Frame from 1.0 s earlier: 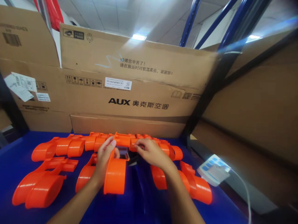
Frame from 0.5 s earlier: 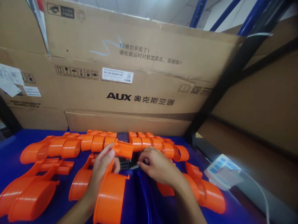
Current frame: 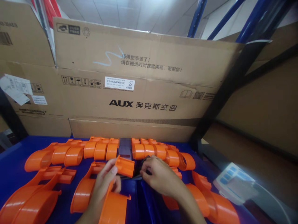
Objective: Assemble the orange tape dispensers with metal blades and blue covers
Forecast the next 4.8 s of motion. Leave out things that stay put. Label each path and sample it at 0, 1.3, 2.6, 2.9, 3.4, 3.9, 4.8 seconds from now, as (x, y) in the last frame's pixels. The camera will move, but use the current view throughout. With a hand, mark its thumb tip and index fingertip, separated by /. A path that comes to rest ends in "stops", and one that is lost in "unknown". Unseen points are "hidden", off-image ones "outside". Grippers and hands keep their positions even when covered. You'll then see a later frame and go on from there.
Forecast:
orange tape dispenser body: (115, 196) (119, 191) (122, 190) (120, 192) (121, 191) (120, 189) (121, 189)
serrated metal blade: (138, 177) (146, 150) (141, 157) (141, 160) (140, 165) (137, 162) (133, 164)
left hand: (118, 163)/(123, 159) (117, 161)/(121, 159) (118, 161)/(121, 157) (118, 161)/(122, 158) (120, 172)/(124, 162) (118, 168)/(122, 159) (120, 170)/(124, 161)
right hand: (144, 171)/(143, 175) (151, 148)/(150, 144) (145, 156)/(147, 154) (146, 158)/(148, 157) (143, 166)/(146, 167) (148, 162)/(147, 164) (142, 167)/(141, 175)

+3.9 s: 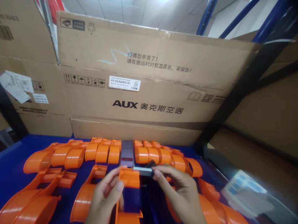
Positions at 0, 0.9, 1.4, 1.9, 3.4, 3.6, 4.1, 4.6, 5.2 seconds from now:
orange tape dispenser body: (124, 199) (126, 199) (128, 201) (126, 201) (125, 207) (123, 204) (124, 204) (125, 206) (124, 210)
serrated metal blade: (142, 170) (138, 172) (134, 173) (133, 172) (133, 174) (131, 170) (131, 169) (131, 168) (129, 169)
black plastic roller: (150, 165) (150, 165) (150, 165) (150, 168) (152, 162) (148, 167) (136, 171) (133, 174) (128, 175)
left hand: (122, 176)/(125, 165) (125, 179)/(127, 167) (127, 178)/(130, 168) (124, 177)/(127, 166) (124, 178)/(127, 166) (124, 175)/(126, 164) (126, 175)/(126, 163) (129, 183)/(125, 160) (129, 181)/(125, 163)
right hand: (155, 171)/(154, 172) (149, 176)/(147, 185) (144, 182)/(142, 188) (157, 169)/(152, 172) (157, 159)/(156, 153) (156, 166)/(154, 162) (144, 176)/(144, 169) (140, 179)/(138, 172) (150, 172)/(146, 160)

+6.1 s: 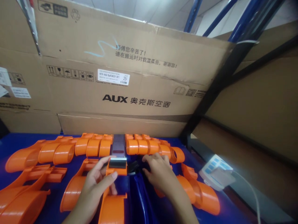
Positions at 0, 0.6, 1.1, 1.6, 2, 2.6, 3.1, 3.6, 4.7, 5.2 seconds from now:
orange tape dispenser body: (113, 198) (113, 198) (113, 197) (112, 196) (111, 196) (112, 195) (112, 195) (113, 197) (111, 204) (100, 195)
small blue side cover: hidden hidden hidden (132, 159) (129, 164) (127, 166) (126, 168) (126, 170) (119, 176) (93, 158)
left hand: (118, 169)/(115, 155) (117, 169)/(115, 156) (117, 169)/(114, 156) (117, 167)/(114, 156) (117, 166)/(115, 157) (115, 166)/(114, 156) (116, 168)/(114, 157) (117, 168)/(115, 156) (119, 173)/(124, 158) (94, 157)/(112, 158)
right hand: (147, 165)/(144, 162) (146, 165)/(142, 164) (144, 160)/(143, 157) (136, 158)/(137, 158) (133, 161)/(135, 162) (129, 170)/(129, 171) (129, 173)/(126, 177) (127, 175)/(125, 179) (128, 172)/(128, 164) (126, 177)/(132, 176)

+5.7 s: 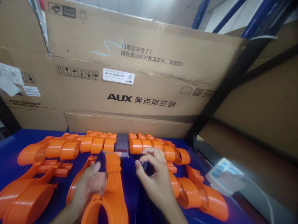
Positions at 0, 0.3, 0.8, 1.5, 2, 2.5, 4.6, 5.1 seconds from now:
orange tape dispenser body: (116, 198) (125, 202) (125, 194) (118, 161) (120, 167) (113, 170) (102, 166) (86, 174)
serrated metal blade: hidden hidden hidden (100, 158) (106, 163) (102, 169) (135, 125) hidden
small blue side cover: (106, 172) (113, 183) (103, 172) hidden hidden hidden (125, 150) hidden
long blue plastic cover: (131, 179) (140, 183) (150, 172) (136, 159) (136, 164) (136, 170) (128, 164) hidden
right hand: (138, 160)/(140, 165) (143, 167)/(144, 168) (157, 170)/(153, 160) (133, 170)/(126, 153) (133, 176)/(128, 156) (129, 186)/(133, 150) (161, 164)/(139, 146) (177, 150)/(147, 151)

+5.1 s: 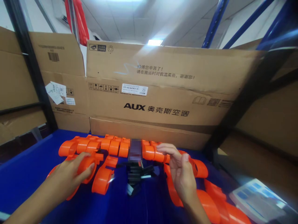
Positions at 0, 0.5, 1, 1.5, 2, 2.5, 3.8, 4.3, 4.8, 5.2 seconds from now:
orange tape dispenser body: (109, 166) (99, 171) (89, 175) stops
orange tape dispenser body: (103, 177) (103, 177) (104, 180) (105, 174) (146, 179) (145, 178) (118, 161) (118, 159) (122, 164) (125, 168)
serrated metal blade: hidden hidden hidden hidden hidden hidden hidden hidden (150, 144) (151, 152)
right hand: (186, 153)/(159, 153) (190, 153)/(162, 154) (191, 153)/(163, 154) (179, 153)/(161, 155) (156, 149)/(154, 147) (157, 146)/(153, 151) (137, 159)/(139, 155) (138, 160)/(141, 159) (149, 143)/(147, 143) (154, 145)/(153, 148)

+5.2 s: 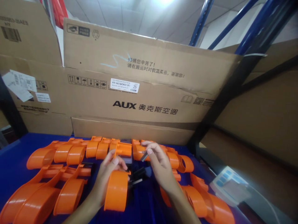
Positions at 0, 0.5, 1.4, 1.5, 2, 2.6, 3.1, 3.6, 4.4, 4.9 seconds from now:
orange tape dispenser body: (117, 182) (120, 189) (121, 192) (124, 192) (126, 194) (129, 196) (127, 196) (118, 187) (119, 189) (120, 190)
serrated metal blade: (145, 156) (144, 152) (146, 156) (147, 156) (147, 156) (144, 157) (137, 153) (125, 146) (127, 146) (127, 147)
left hand: (120, 156)/(120, 159) (123, 162)/(123, 160) (126, 165)/(127, 165) (126, 165)/(127, 164) (128, 165)/(129, 166) (132, 170)/(135, 167) (131, 166)/(133, 167) (120, 157)/(123, 170) (122, 158)/(124, 171) (122, 158)/(125, 169)
right hand: (148, 147)/(146, 151) (143, 154)/(144, 149) (143, 156)/(140, 151) (142, 156)/(140, 152) (142, 156)/(140, 151) (146, 162)/(148, 141) (158, 156)/(150, 140) (151, 165)/(145, 162) (146, 168)/(143, 169) (147, 166)/(143, 166)

